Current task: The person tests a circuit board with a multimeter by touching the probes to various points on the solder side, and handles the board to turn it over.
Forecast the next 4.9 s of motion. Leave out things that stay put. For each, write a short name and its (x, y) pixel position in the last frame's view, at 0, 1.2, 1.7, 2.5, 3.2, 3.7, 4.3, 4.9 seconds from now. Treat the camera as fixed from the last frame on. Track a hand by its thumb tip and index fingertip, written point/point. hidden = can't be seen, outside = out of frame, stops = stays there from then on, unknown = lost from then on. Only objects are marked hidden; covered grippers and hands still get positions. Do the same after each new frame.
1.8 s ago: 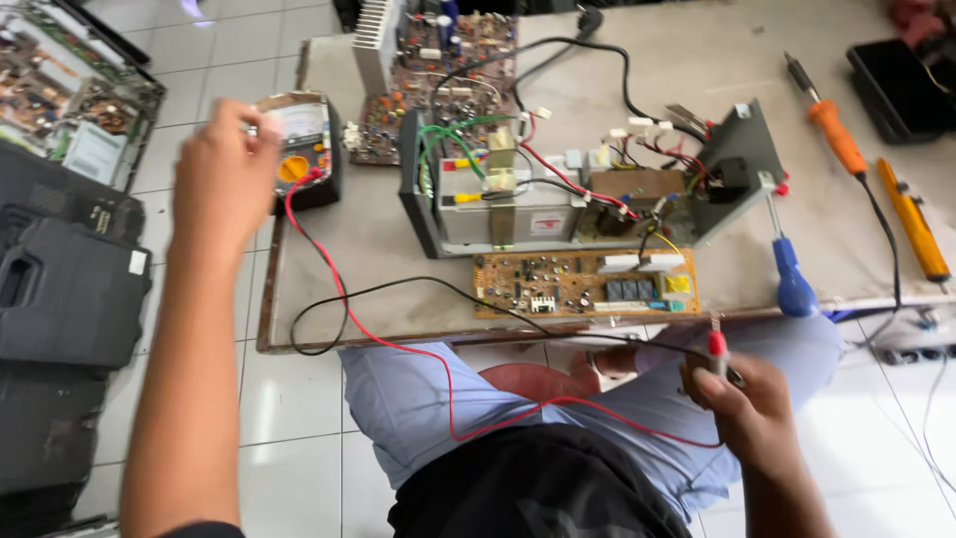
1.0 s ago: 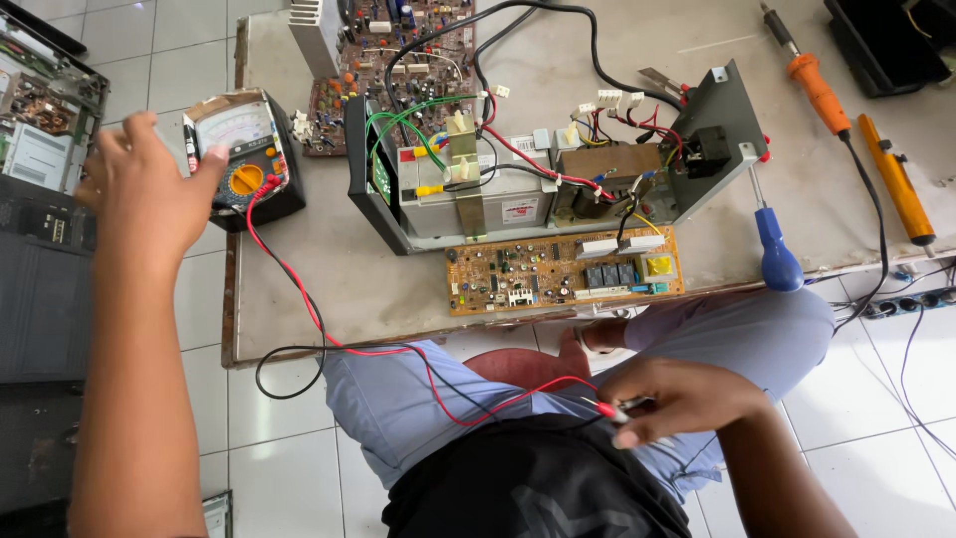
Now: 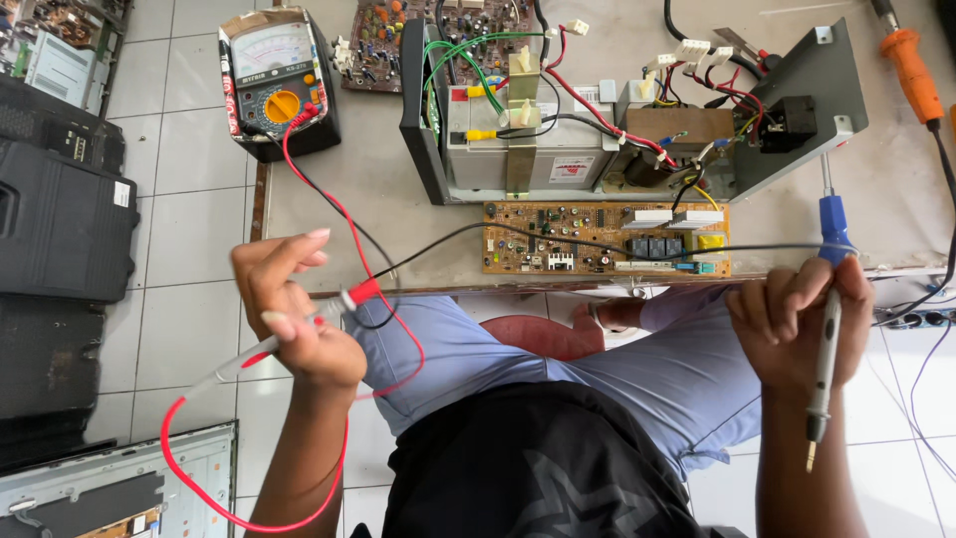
analog multimeter with orange dial: (278, 84) (278, 79) (303, 149) (369, 219) (324, 54) (332, 66) (397, 35) (401, 84)
red test probe: (276, 339) (205, 56) (271, 189) (338, 293) (300, 180) (326, 192) (385, 154) (363, 176)
black test probe: (825, 366) (686, 327) (680, 314) (677, 340) (763, 216) (844, 100) (831, 82) (843, 82)
open metal power unit with transformer: (605, 131) (605, 131) (605, 131) (605, 131) (605, 131) (617, 110) (626, 81) (632, 81)
yellow circuit board with relays: (605, 239) (605, 239) (605, 239) (605, 239) (605, 239) (605, 239) (619, 197) (623, 198)
left hand: (264, 324)/(314, 238) (190, 14)/(213, 3) (262, 172)/(246, 104) (323, 249)/(311, 216) (271, 110)/(236, 71) (265, 115)/(226, 69) (326, 82)/(280, 41) (324, 123)/(287, 64)
right hand: (834, 263)/(797, 310) (739, 284)/(714, 310) (730, 277)/(699, 301) (757, 301)/(715, 336) unknown

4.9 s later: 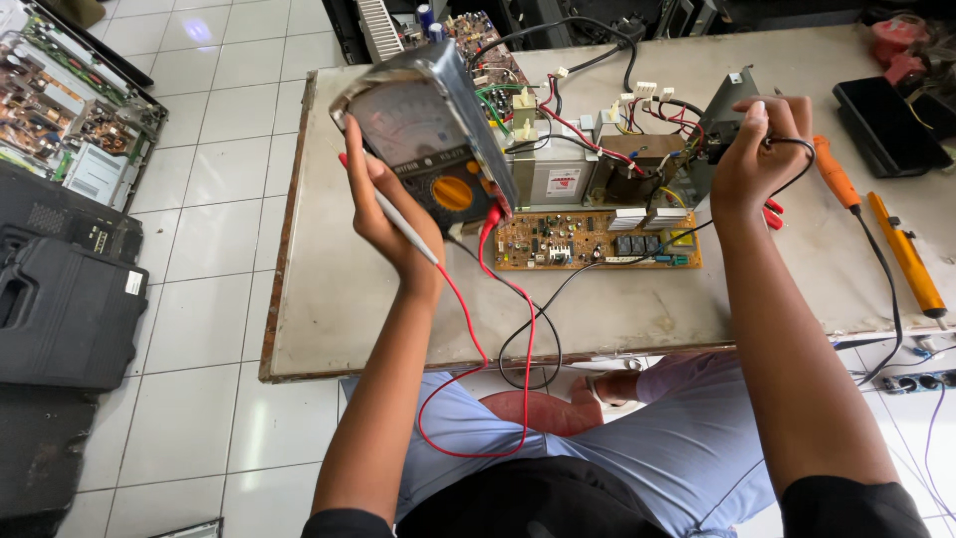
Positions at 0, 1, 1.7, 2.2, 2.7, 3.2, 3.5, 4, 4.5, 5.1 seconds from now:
analog multimeter with orange dial: (426, 142) (451, 247) stops
red test probe: (391, 214) (413, 369) (491, 431) (509, 457) (513, 473) (510, 482) (510, 478) (470, 468) (492, 487) (583, 350)
black test probe: (742, 143) (766, 402) (683, 416) (672, 467) (662, 453) (651, 455) (682, 479) (675, 479) (687, 489) (677, 336)
left hand: (365, 173)/(342, 133) (409, 312)/(409, 287) (526, 384)/(535, 343) (544, 420)/(528, 399) (548, 430)/(533, 423) (544, 431)/(534, 425) (537, 432)/(535, 425) (494, 438)/(498, 435) (523, 457)/(525, 442) (595, 316)/(593, 281)
right hand: (759, 115)/(730, 119) (763, 399)/(777, 393) (764, 378)/(679, 391) (723, 455)/(701, 464) (684, 477)/(651, 449) (669, 473)/(635, 450) outside/(655, 492) (669, 506)/(666, 498) outside/(686, 515) (674, 316)/(668, 290)

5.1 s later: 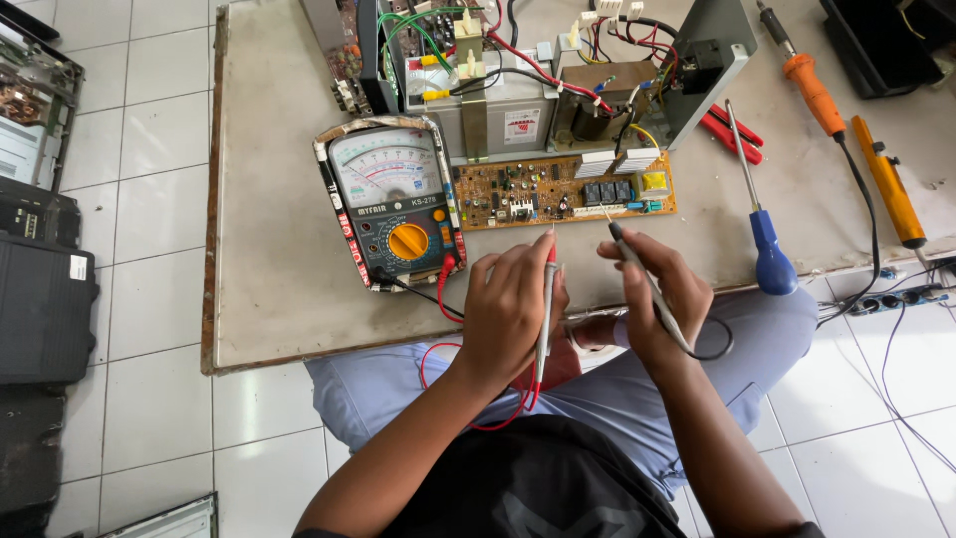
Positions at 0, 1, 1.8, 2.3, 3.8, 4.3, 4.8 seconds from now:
red test probe: (547, 311) (553, 296) (552, 296) (553, 298) (565, 297) (327, 294) (338, 297)
black test probe: (647, 287) (612, 279) (609, 279) (609, 280) (624, 277) (568, 286) (504, 296)
left hand: (558, 272)/(554, 234) (564, 254)/(555, 225) (565, 253)/(551, 226) (564, 254)/(554, 227) (575, 254)/(564, 229) (331, 245)/(305, 207) (323, 275)/(323, 210)
right hand: (642, 266)/(636, 238) (576, 247)/(582, 237) (576, 246)/(581, 241) (576, 246)/(582, 242) (598, 238)/(610, 235) (525, 249)/(555, 270) (459, 257)/(490, 288)

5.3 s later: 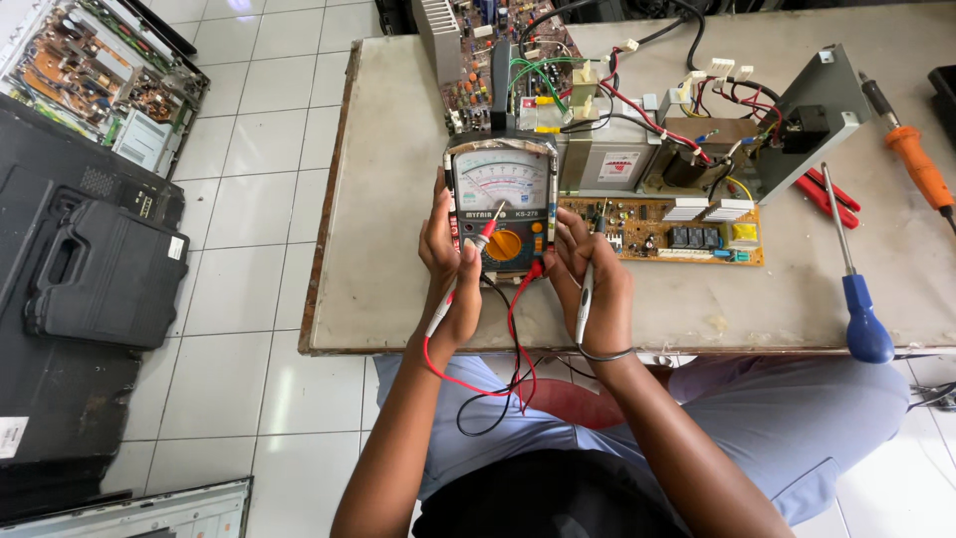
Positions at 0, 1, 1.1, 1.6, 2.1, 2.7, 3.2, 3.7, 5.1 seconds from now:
red test probe: (463, 273) (447, 318) (445, 315) (426, 348) (471, 393) (472, 394) (495, 398) (510, 442) (703, 320)
black test probe: (589, 287) (582, 301) (579, 298) (634, 309) (579, 373) (583, 374) (617, 348) (572, 418) (618, 324)
left hand: (470, 248)/(450, 197) (473, 272)/(460, 283) (472, 271)/(464, 280) (436, 297)/(405, 250) (494, 347)/(473, 313) (508, 353)/(497, 327) (530, 356)/(518, 323) (551, 434)/(552, 366) (638, 311)/(640, 273)
right hand: (547, 254)/(575, 274) (532, 273)/(568, 282) (531, 271)/(566, 284) (617, 271)/(616, 257) (535, 343)/(520, 317) (538, 344)/(515, 323) (594, 340)/(594, 306) (553, 445)/(557, 375) (683, 294)/(694, 275)

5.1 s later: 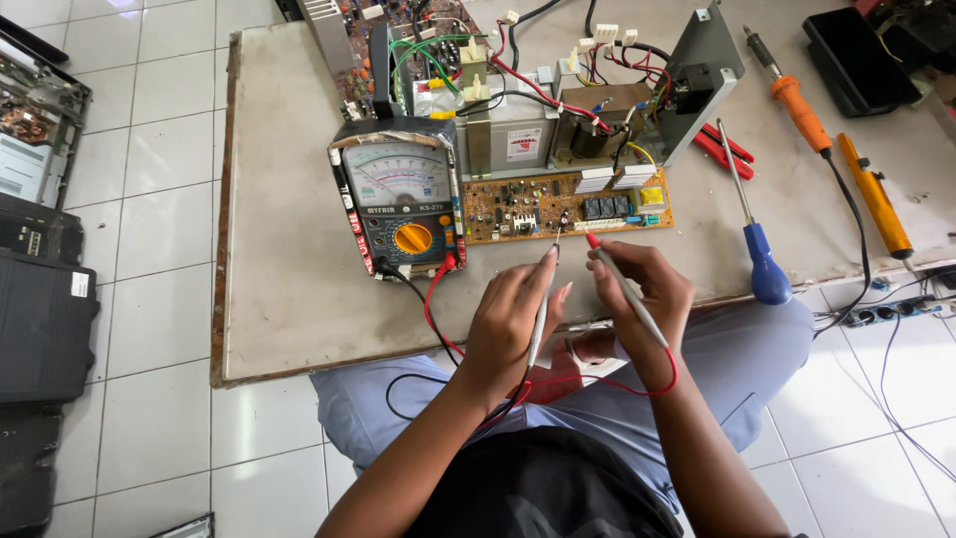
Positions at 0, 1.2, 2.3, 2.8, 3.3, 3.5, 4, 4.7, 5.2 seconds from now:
red test probe: (624, 288) (600, 293) (644, 296) (670, 251) (616, 235) (611, 238) (606, 241) stops
black test probe: (542, 306) (544, 300) (561, 304) stops
right hand: (603, 266)/(611, 245) (578, 268)/(584, 261) (628, 252)/(632, 256) (635, 235)/(631, 229) (585, 225)/(588, 228) (579, 229)/(582, 232) (573, 232)/(580, 233) stops

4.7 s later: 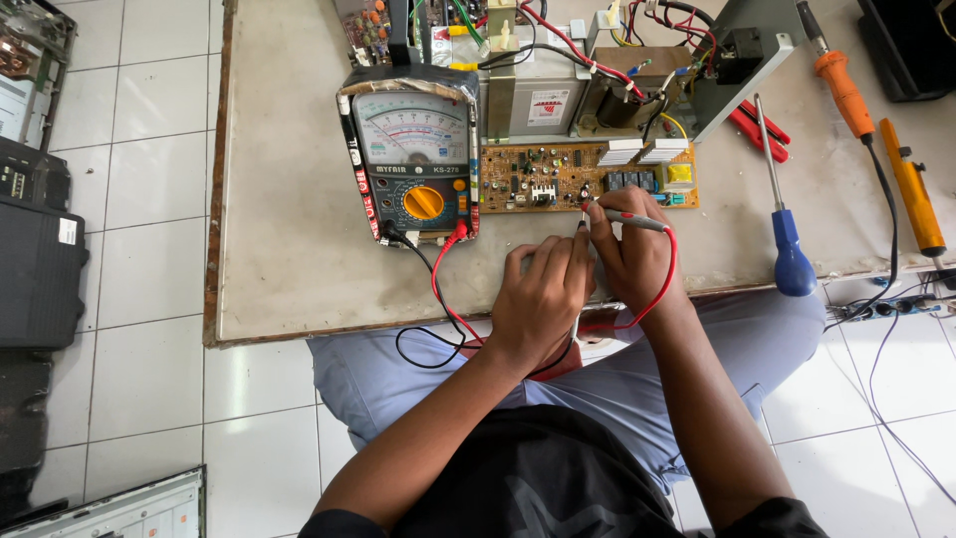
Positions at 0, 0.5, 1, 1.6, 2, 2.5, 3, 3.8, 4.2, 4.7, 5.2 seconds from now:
analog multimeter with orange dial: (414, 160) (414, 160) (414, 160) (416, 156) (386, 162) stops
red test probe: (627, 218) (627, 220) (777, 214) (784, 231) (782, 228) (775, 220) (776, 221) (562, 278) (557, 272) (556, 272) (568, 279)
black test probe: (580, 278) (579, 279) (554, 289) (337, 218) (321, 204) (305, 208) (493, 278) (504, 276) stops
left hand: (590, 260)/(586, 232) (590, 259)/(586, 230) (564, 269)/(576, 240) (325, 153)/(337, 149) (313, 155)/(328, 150) (281, 175)/(296, 144) (492, 275)/(502, 271) (518, 261)/(517, 226) (524, 259)/(526, 225) stops
right hand: (593, 207)/(601, 209) (593, 206)/(599, 210) (771, 195)/(760, 191) (785, 208)/(778, 200) (774, 204)/(769, 200) (774, 202)/(764, 198) (764, 204)/(760, 197) (540, 262)/(538, 244) (539, 254)/(536, 236) (539, 254)/(535, 235) (548, 257)/(542, 239)

